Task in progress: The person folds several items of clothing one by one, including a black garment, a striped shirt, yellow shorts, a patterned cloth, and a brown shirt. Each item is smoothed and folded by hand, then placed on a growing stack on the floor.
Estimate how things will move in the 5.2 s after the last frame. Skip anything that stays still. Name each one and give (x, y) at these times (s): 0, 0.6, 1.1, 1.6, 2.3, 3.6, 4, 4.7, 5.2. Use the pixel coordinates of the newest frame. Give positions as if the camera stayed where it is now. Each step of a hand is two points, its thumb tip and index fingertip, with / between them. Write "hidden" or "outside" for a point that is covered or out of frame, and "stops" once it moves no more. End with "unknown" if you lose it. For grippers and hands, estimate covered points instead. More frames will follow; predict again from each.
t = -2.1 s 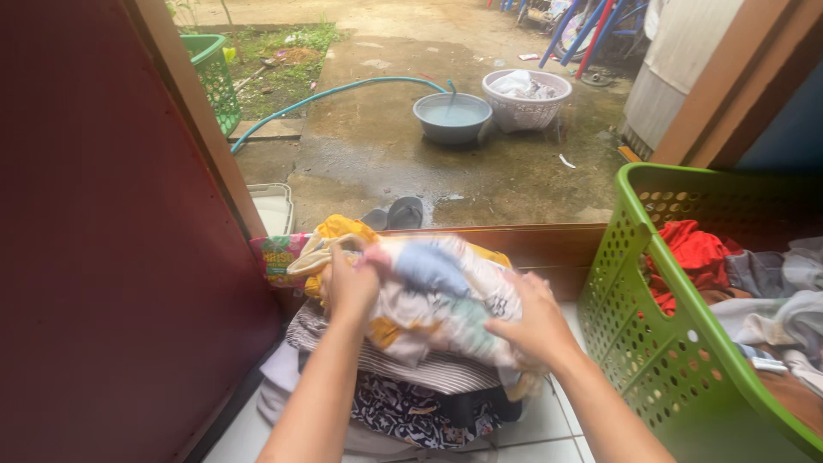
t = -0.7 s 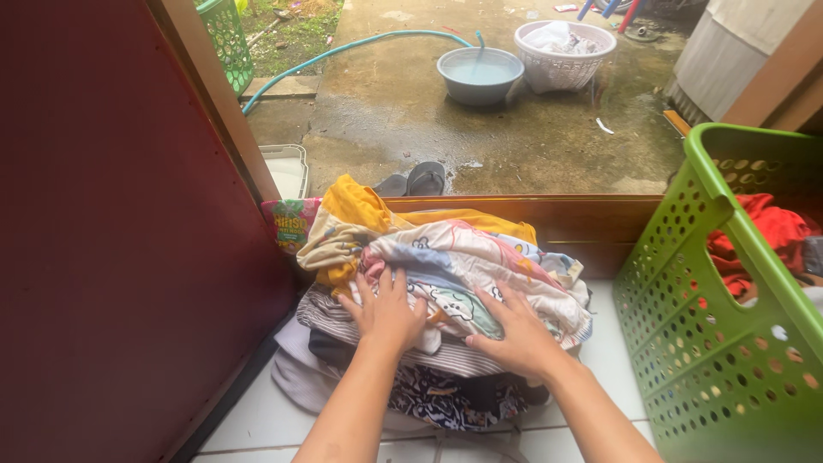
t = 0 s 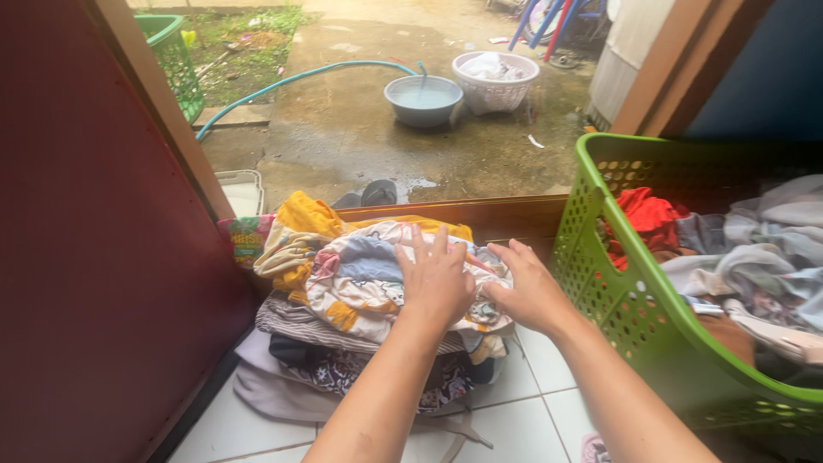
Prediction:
brown garment: (723, 338) (723, 338) (723, 338) (703, 302) (751, 212) (626, 258) (574, 257) (534, 280) (565, 310)
left hand: (465, 280)/(461, 245) (564, 276)/(570, 236) (666, 288)/(656, 242) (680, 293)/(667, 254) (670, 215)/(670, 202) (563, 170)/(543, 173) (548, 227)/(546, 195) (457, 190)/(466, 203) (522, 193)/(528, 220)
right hand: (488, 287)/(491, 246) (585, 250)/(580, 216) (670, 304)/(678, 267) (700, 296)/(691, 291) (763, 141)/(733, 124) (670, 136)/(637, 136) (596, 157)/(565, 150) (528, 229)/(533, 192) (533, 245)/(550, 209)

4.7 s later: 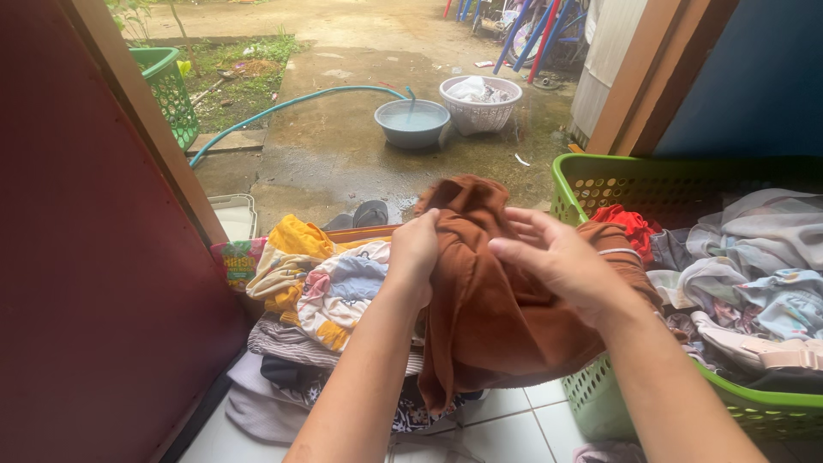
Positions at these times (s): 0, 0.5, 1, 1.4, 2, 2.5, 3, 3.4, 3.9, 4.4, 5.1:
brown garment: (502, 296) (527, 323) (523, 317) (522, 307) (467, 266) (420, 272) (380, 246) (354, 252) (391, 278) (389, 278) (405, 269)
left hand: (434, 212)/(444, 223) (492, 213)/(500, 239) (472, 189)/(476, 228) (455, 193)/(457, 230) (474, 224)/(450, 183) (407, 185)/(393, 173) (335, 135)/(357, 145) (314, 157)/(271, 168) (375, 331)/(353, 311) (386, 295)/(383, 305) (414, 319)/(410, 306)
right hand: (497, 248)/(504, 212) (503, 262)/(521, 227) (543, 311)/(559, 222) (608, 254)/(593, 237) (491, 200)/(479, 177) (457, 248)/(474, 182) (426, 246)/(398, 240) (399, 247)/(382, 237) (430, 297)/(437, 274) (425, 279)/(425, 267) (442, 315)/(439, 294)

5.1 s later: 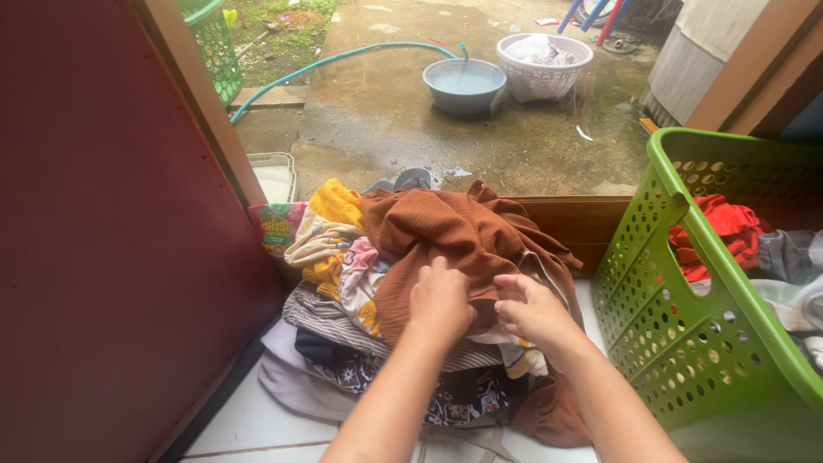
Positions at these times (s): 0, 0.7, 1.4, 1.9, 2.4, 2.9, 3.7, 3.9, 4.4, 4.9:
brown garment: (463, 251) (467, 247) (511, 308) (516, 303) (514, 319) (522, 323) (528, 327) (539, 324) (541, 342) (560, 336)
left hand: (468, 308)/(464, 293) (471, 276)/(468, 273) (501, 229)/(512, 217) (510, 271)/(511, 264) (502, 320)/(489, 291) (552, 291)/(533, 261) (533, 299)/(546, 275) (522, 258)/(546, 234) (565, 321)/(555, 296) (588, 253)/(598, 237)
right hand: (501, 307)/(497, 282) (504, 296)/(487, 264) (573, 263)/(556, 233) (583, 271)/(577, 234) (592, 305)/(559, 254) (586, 269)/(572, 245) (626, 294)/(613, 252) (599, 273)/(596, 240) (605, 271)/(611, 236) (605, 299)/(608, 267)

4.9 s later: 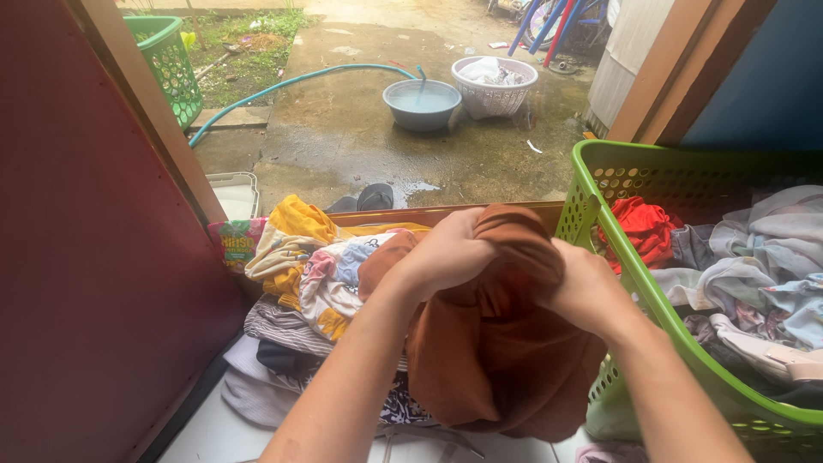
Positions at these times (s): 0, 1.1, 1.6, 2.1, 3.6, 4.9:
brown garment: (495, 322) (493, 317) (490, 325) (496, 326) (490, 325) (476, 327)
left hand: (509, 246)/(519, 233) (470, 261)/(475, 257) (512, 285)/(514, 264) (532, 255)/(538, 244) (496, 282)/(496, 261) (471, 246)/(482, 230)
right hand: (533, 287)/(535, 260) (549, 262)/(540, 229) (544, 248)/(537, 227) (540, 259)/(541, 238) (541, 250)/(530, 237) (499, 268)/(504, 245)

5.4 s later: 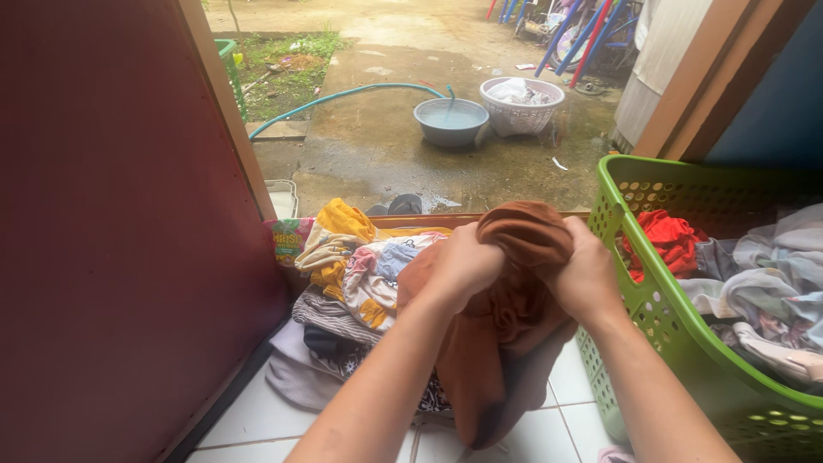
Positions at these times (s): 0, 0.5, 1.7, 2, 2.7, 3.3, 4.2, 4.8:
brown garment: (502, 315) (498, 326) (478, 319) (465, 319) (469, 330) (499, 313) (478, 323) (479, 328)
left hand: (500, 246)/(507, 238) (490, 268)/(503, 251) (458, 261)/(456, 258) (427, 275)/(421, 272) (496, 270)/(495, 255) (470, 260)/(476, 251) (468, 242)/(479, 240) (452, 274)/(442, 268)
right hand: (534, 256)/(545, 227) (533, 266)/(515, 252) (554, 225)/(562, 213) (626, 200)/(648, 195) (498, 289)/(495, 259) (565, 232)/(567, 230) (510, 274)/(508, 262) (552, 216)/(538, 220)

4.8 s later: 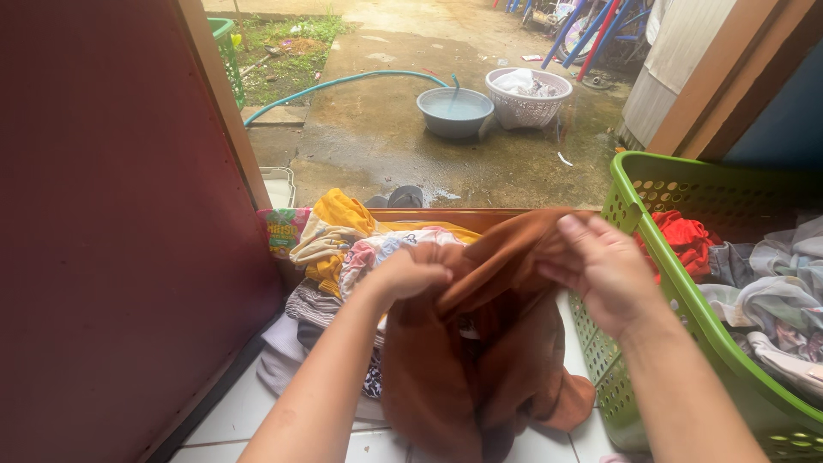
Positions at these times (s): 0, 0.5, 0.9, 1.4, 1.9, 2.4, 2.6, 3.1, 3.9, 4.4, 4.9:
brown garment: (482, 334) (509, 330) (482, 338) (493, 340) (488, 339) (476, 338) (476, 338) (489, 335) (499, 326) (486, 339) (480, 340)
left hand: (455, 275)/(445, 268) (503, 274)/(486, 256) (483, 214)/(491, 213) (527, 276)/(533, 228) (494, 252)/(501, 249) (482, 208)/(501, 200) (473, 207)/(487, 200) (479, 223)/(466, 201) (501, 209)/(505, 222) (483, 180)/(494, 195) (471, 178)/(486, 188)
right hand: (566, 220)/(550, 223) (586, 199)/(573, 188) (513, 290)/(506, 264) (564, 218)/(544, 211) (580, 233)/(585, 216) (497, 281)/(506, 265) (511, 278)/(509, 266) (568, 227)/(560, 222) (595, 231)/(591, 222) (505, 274)/(515, 266) (500, 281)/(511, 267)

